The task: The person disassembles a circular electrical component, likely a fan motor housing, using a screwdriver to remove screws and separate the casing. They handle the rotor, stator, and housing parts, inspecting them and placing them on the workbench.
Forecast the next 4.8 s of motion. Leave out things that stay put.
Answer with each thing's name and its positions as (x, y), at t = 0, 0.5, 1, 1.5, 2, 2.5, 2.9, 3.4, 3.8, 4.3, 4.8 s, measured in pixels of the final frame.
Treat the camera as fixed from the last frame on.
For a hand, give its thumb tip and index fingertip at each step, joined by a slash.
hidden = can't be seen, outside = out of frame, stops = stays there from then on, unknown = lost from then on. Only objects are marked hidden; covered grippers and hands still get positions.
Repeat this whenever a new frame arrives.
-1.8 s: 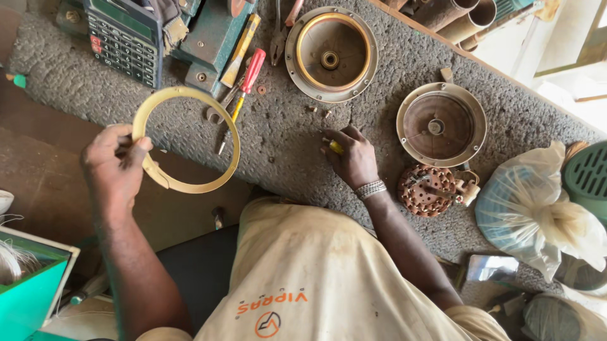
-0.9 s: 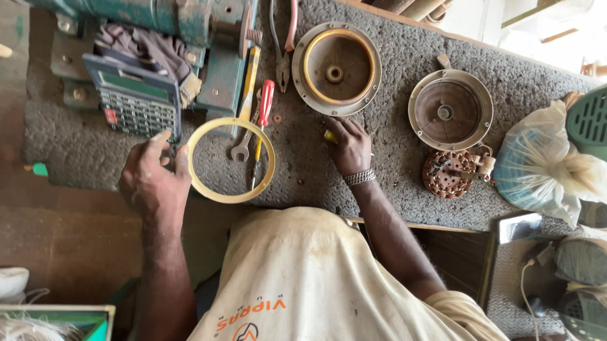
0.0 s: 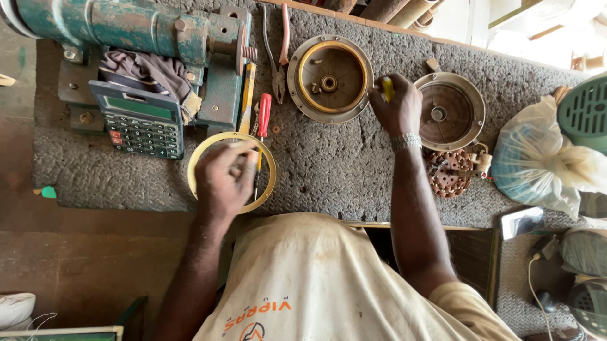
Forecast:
gold trim ring: (332, 77) (350, 93) (427, 135) (455, 138) (472, 144) (448, 131) (458, 132) (427, 89) (459, 133) (388, 150) (419, 143)
red fan motor cover with bearing: (329, 80) (344, 96) (406, 134) (429, 135) (437, 138) (412, 127) (420, 134) (378, 92) (410, 130) (352, 147) (353, 136)
small yellow screwdriver: (387, 90) (397, 111) (541, 137) (571, 138) (550, 138) (525, 181) (565, 117) (532, 174) (515, 144) (450, 139) (437, 144)
bunch of small screws: (321, 86) (333, 98) (407, 172) (432, 172) (435, 175) (399, 169) (445, 158) (441, 154) (438, 151) (372, 155) (368, 140)
left hand: (255, 152)/(255, 141) (325, 113)/(314, 105) (396, 198)/(404, 151) (436, 207)/(431, 171) (452, 213)/(425, 149) (326, 175)/(383, 133) (340, 167)/(396, 126) (316, 146)/(362, 91) (332, 159)/(363, 113) (347, 173)/(335, 147) (373, 174)/(338, 136)
right hand: (372, 88)/(376, 82) (369, 106)/(371, 94) (461, 139)/(443, 102) (489, 132)/(461, 97) (478, 134)/(453, 99) (469, 158)/(448, 120) (487, 112)/(446, 78) (467, 161)/(437, 145) (449, 140)/(433, 104) (400, 137)/(404, 118) (360, 151)/(347, 137)

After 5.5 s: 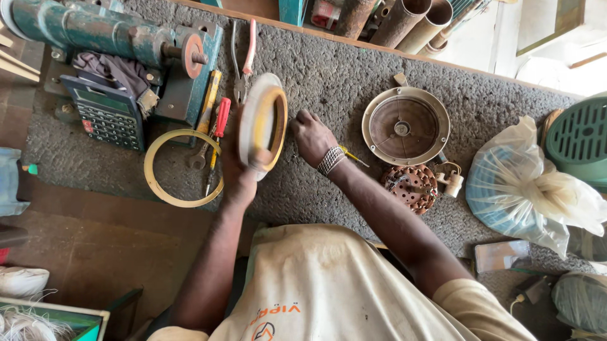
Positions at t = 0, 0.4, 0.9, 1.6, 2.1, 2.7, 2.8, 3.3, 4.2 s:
gold trim ring: (270, 128) (267, 125) (336, 97) (322, 119) stops
red fan motor cover with bearing: (261, 126) (259, 125) (230, 113) (291, 126) (306, 159) (521, 108) (504, 117) (524, 152) (559, 213)
bunch of small screws: (296, 136) (311, 134) stops
left hand: (265, 156)/(246, 113) (231, 148)/(244, 126) (198, 138)/(206, 111) (268, 168)/(264, 122) (293, 96)/(328, 42) (203, 317)/(230, 270) (230, 283)/(242, 233) (261, 247)/(272, 202) (289, 227)/(294, 176)
right hand: (301, 137)/(292, 128) (262, 182)/(265, 160) (323, 132)/(339, 118) (287, 172)/(289, 122) (309, 175)/(310, 139) (464, 114)/(475, 101) (501, 121)/(509, 113) (587, 166)/(567, 175) (571, 210)/(554, 207)

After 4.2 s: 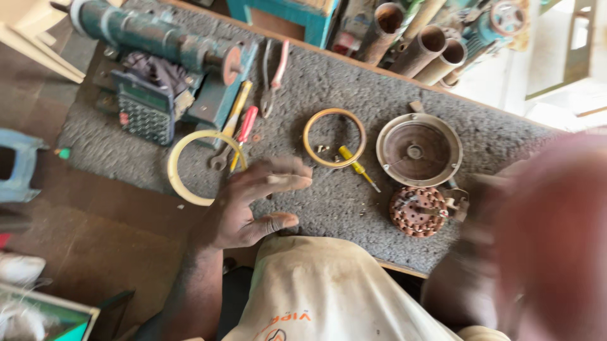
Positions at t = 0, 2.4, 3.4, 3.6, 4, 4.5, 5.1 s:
red fan motor cover with bearing: (555, 237) hidden (429, 196) (365, 182) (355, 178) (355, 176) (353, 168)
left hand: (302, 225)/(311, 177) (305, 244)/(314, 196) (379, 213)/(380, 155) (366, 182)/(376, 147) (361, 195)/(357, 161) (356, 173)/(360, 151) (353, 160)/(360, 140)
right hand: (566, 235)/(550, 231) outside (390, 204)/(393, 195) (363, 196)/(363, 182) (353, 188)/(354, 176) (360, 200)/(351, 173) (363, 207)/(350, 162)

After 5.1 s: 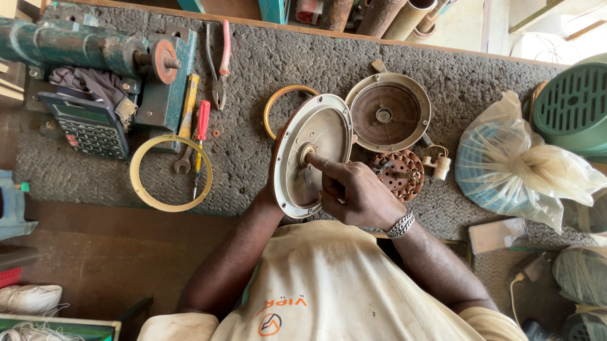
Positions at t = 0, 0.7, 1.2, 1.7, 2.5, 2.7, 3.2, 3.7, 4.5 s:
gold trim ring: (292, 114) (292, 114) (292, 114) (292, 114) (262, 123) (255, 149) (263, 151) stops
red fan motor cover with bearing: (312, 156) (311, 161) (309, 154) (355, 133) (361, 82) (314, 76) stops
copper-wound stator: (397, 175) (397, 175) (397, 175) (397, 175) (397, 175) (397, 175) (397, 175) (399, 172) (411, 163)
left hand: (311, 148)/(319, 124) (301, 144)/(314, 120) (284, 139)/(313, 123) (308, 130)/(317, 111) (295, 153)/(263, 90) (279, 178)/(256, 114) (285, 169)/(258, 125) (338, 172)/(338, 147) (389, 180)/(381, 127)
right hand: (330, 195)/(308, 151) (330, 198)/(308, 156) (322, 210)/(308, 147) (338, 203)/(340, 138) (339, 130)/(351, 90) (299, 122)/(311, 83) (389, 102)/(386, 82) (391, 186)/(394, 165) (410, 155)/(395, 134)

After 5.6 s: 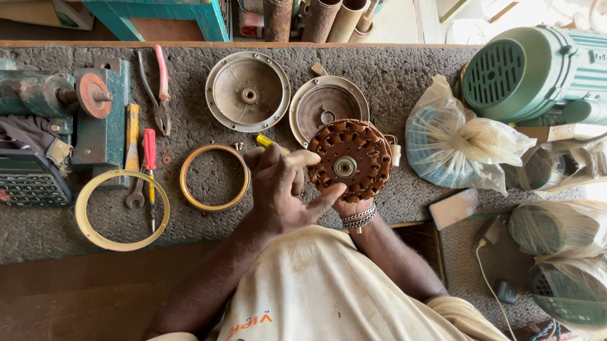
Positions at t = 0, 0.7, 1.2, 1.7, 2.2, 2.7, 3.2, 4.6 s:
red fan motor cover with bearing: (248, 91) (248, 91) (248, 91) (248, 91) (248, 91) (248, 91) (248, 91) (216, 62)
copper-wound stator: (349, 161) (346, 158) (345, 165) (351, 163) (347, 165) (355, 168) (383, 184) (382, 188)
left hand: (344, 190)/(327, 148) (340, 181)/(334, 149) (347, 183)/(329, 163) (344, 184)/(322, 167) (339, 166)/(321, 132) (316, 164)/(303, 137) (249, 159)/(237, 144) (206, 93)/(208, 83)
right hand: (371, 145)/(346, 126) (370, 146)/(343, 129) (364, 149)/(340, 135) (389, 150)/(356, 135) (378, 149)/(353, 138) (389, 155)/(378, 149) (386, 177)/(386, 178) (393, 203)/(431, 140)

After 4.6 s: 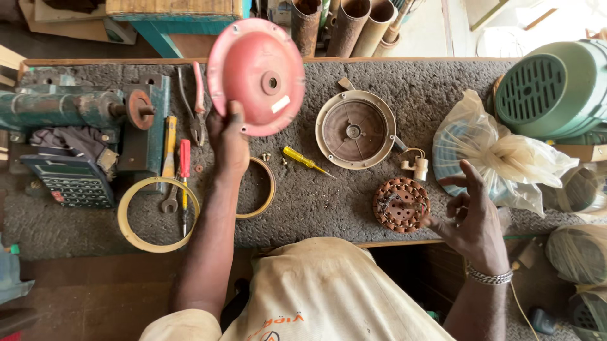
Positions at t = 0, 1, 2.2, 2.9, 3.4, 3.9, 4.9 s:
gold trim ring: (247, 188) (247, 188) (247, 188) (247, 188) (247, 188) (247, 187) (141, 196)
red fan motor cover with bearing: (256, 77) (303, 139) (306, 133) (258, 96) (269, 109) stops
grey-rimmed brown motor housing half: (355, 130) (355, 130) (355, 130) (355, 130) (355, 130) (328, 149) (167, 217)
left hand: (244, 105)/(247, 96) (259, 166)/(267, 142) (278, 192)/(272, 186) (250, 112)/(253, 105) (244, 155)/(235, 141) (224, 181)/(214, 167) (176, 226)/(173, 205)
right hand: (419, 220)/(461, 159) (344, 169)/(347, 129) (380, 180)/(368, 173) (459, 169)/(466, 147) (354, 185)/(351, 158) (356, 164)/(341, 149) (255, 216)/(237, 195)

